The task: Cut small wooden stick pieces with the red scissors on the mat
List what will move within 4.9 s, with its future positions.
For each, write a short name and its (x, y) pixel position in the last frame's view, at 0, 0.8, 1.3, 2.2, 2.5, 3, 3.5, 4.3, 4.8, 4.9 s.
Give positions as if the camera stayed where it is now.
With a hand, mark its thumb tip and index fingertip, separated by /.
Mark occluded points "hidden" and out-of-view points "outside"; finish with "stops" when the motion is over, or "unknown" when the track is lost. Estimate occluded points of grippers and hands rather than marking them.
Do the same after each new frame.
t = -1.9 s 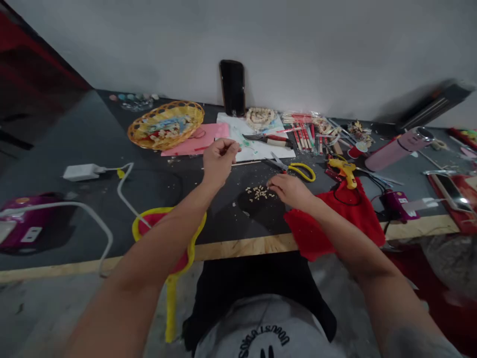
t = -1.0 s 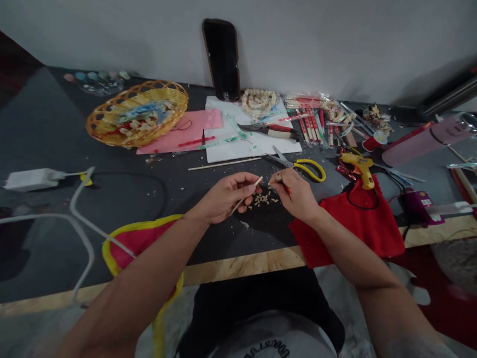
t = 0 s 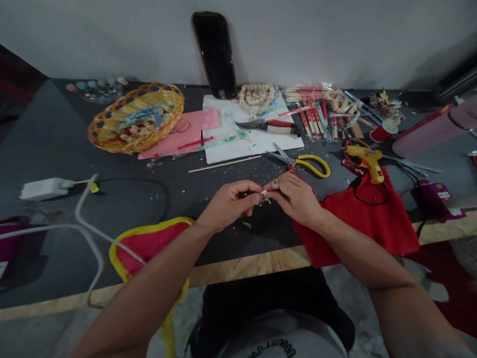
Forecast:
scissors with red and yellow handles: (299, 164) (299, 164) (292, 165) (301, 158) (272, 187) (271, 189) (270, 189) (283, 166) (293, 170) (295, 168)
short wooden stick: (261, 194) (261, 195) (250, 186) (231, 173) (231, 184) (229, 185) (229, 185) (243, 188) (249, 190) (252, 191)
left hand: (266, 198)/(265, 197) (266, 198)/(263, 199) (259, 186)/(256, 190) (244, 177)/(239, 182) (243, 179)/(238, 182) (246, 183)/(237, 186) (245, 185)/(235, 188) (257, 190)/(250, 199) (262, 193)/(255, 203) (264, 195)/(258, 203)
right hand: (267, 193)/(268, 198) (267, 194)/(269, 199) (283, 178)/(281, 168) (301, 170)/(304, 152) (272, 208)/(265, 173) (271, 207)/(262, 176) (272, 205)/(262, 177) (286, 183)/(284, 156) (289, 176)/(287, 173) (274, 192)/(271, 188)

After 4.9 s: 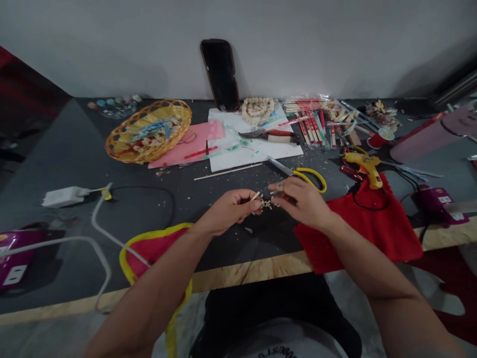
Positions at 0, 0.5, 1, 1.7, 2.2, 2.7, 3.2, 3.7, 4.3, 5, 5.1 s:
scissors with red and yellow handles: (294, 174) (294, 174) (294, 174) (294, 174) (294, 174) (294, 174) (294, 174) (295, 176) (285, 184) (268, 198) (267, 198)
short wooden stick: (253, 197) (244, 187) (254, 192) (261, 200) (260, 198) (260, 198) (253, 192) (247, 185) (239, 179) (244, 186) (244, 186)
left hand: (265, 201)/(260, 209) (254, 187)/(259, 191) (258, 193)/(259, 191) (267, 204)/(263, 204) (268, 204)/(263, 210) (266, 203)/(262, 210) (257, 194)/(255, 199) (251, 186)/(252, 185) (242, 179)/(244, 181) (247, 188)/(249, 188) (247, 188)/(249, 188)
right hand: (274, 198)/(272, 194) (275, 198)/(271, 202) (273, 190)/(270, 195) (269, 200)/(268, 197) (269, 201)/(266, 201) (269, 200)/(267, 202) (269, 202)/(265, 204) (298, 184)/(300, 175) unknown

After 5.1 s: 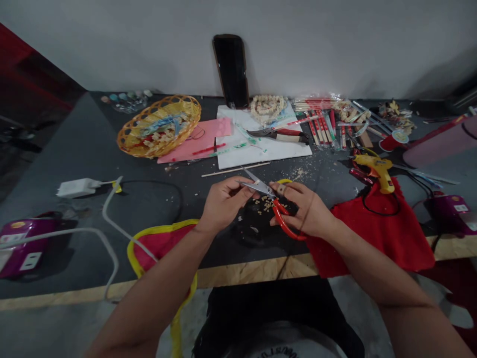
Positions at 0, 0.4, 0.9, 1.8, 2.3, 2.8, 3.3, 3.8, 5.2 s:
short wooden stick: (252, 185) (248, 181) (249, 192) (254, 195) (251, 185) (253, 191) (251, 189) (249, 194) (254, 186)
left hand: (256, 187)/(256, 187) (252, 184)/(254, 187) (257, 193)/(257, 195) (262, 199)/(255, 200) (258, 188)/(255, 188) (261, 195)/(261, 197) (258, 193)/(258, 195) (260, 198)/(253, 203) (262, 192)/(258, 190)

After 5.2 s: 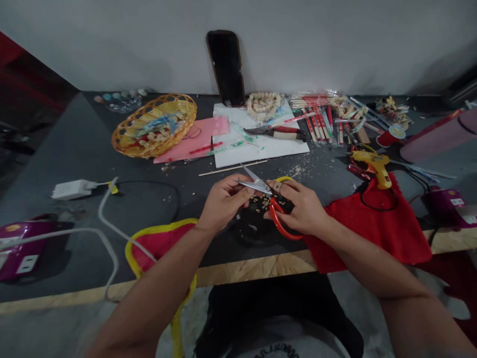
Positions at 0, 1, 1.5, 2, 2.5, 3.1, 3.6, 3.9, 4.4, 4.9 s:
scissors with red and yellow handles: (274, 197) (275, 196) (275, 199) (276, 195) (276, 198) (277, 198) (276, 198) (276, 199) (281, 203) (290, 193)
left hand: (260, 190)/(255, 188) (259, 192)/(254, 194) (259, 193)/(254, 200) (260, 188)/(257, 190) (264, 195)/(260, 196) (260, 197)/(257, 201) (261, 192)/(259, 198) (258, 188)/(259, 195) (254, 186)/(257, 189) (256, 185)/(257, 189)
right hand: (267, 214)/(266, 184) (268, 213)/(267, 181) (267, 215)/(265, 185) (268, 212)/(268, 180) (267, 217)/(265, 184) (269, 218)/(265, 183) (268, 216)/(265, 185) (268, 217)/(266, 188) (270, 217)/(259, 197) (281, 207)/(275, 181)

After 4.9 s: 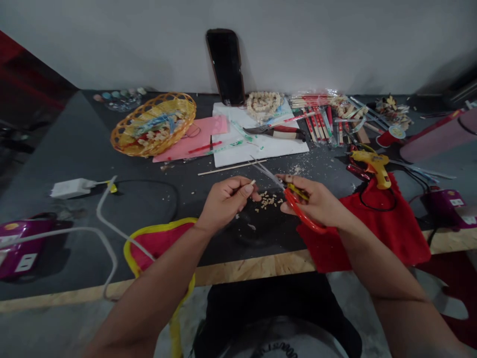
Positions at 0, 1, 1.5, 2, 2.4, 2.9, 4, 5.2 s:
scissors with red and yellow handles: (289, 193) (292, 176) (288, 178) (274, 192) (276, 193) (275, 194) (287, 178) (299, 173)
short wooden stick: (250, 184) (255, 186) (223, 174) (223, 176) (222, 176) (225, 178) (245, 186) (241, 174)
left hand: (255, 185)/(256, 189) (256, 190)/(255, 192) (248, 176)/(242, 179) (247, 185)/(236, 174) (244, 183)/(228, 176) (247, 187)/(230, 179) (252, 196)/(254, 187) (243, 176)/(250, 173)
right hand: (279, 207)/(274, 181) (296, 187)/(291, 163) (287, 194)/(284, 162) (275, 207)/(267, 179) (280, 203)/(268, 179) (275, 208)/(267, 181) (282, 191)/(283, 164) (279, 189)/(273, 190)

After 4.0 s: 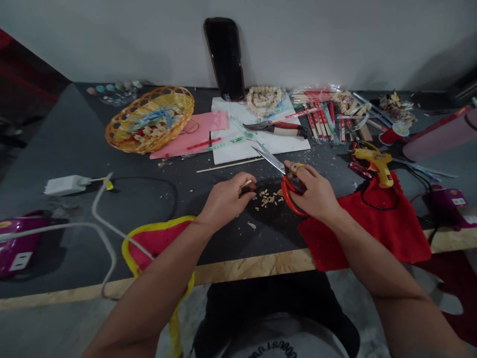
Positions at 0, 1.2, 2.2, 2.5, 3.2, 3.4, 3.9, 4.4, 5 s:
scissors with red and yellow handles: (288, 176) (301, 171) stops
short wooden stick: (245, 184) (241, 172) (243, 173) (245, 174) (247, 176) (249, 179) (243, 189) (232, 183) (242, 188)
left hand: (252, 194)/(254, 185) (244, 174)/(250, 170) (245, 175)/(251, 172) (247, 177)/(252, 173) (249, 179)/(253, 174) (254, 182)/(258, 180) (271, 199)/(269, 200) (261, 191)/(258, 190) (270, 200)/(264, 197)
right hand: (283, 189)/(284, 162) (279, 187)/(274, 188) (282, 189)/(276, 190) (279, 195)/(278, 197) (276, 194)/(273, 197) (276, 189)/(273, 194) (272, 194)/(267, 196) (304, 180)/(303, 170) (280, 192)/(276, 192)

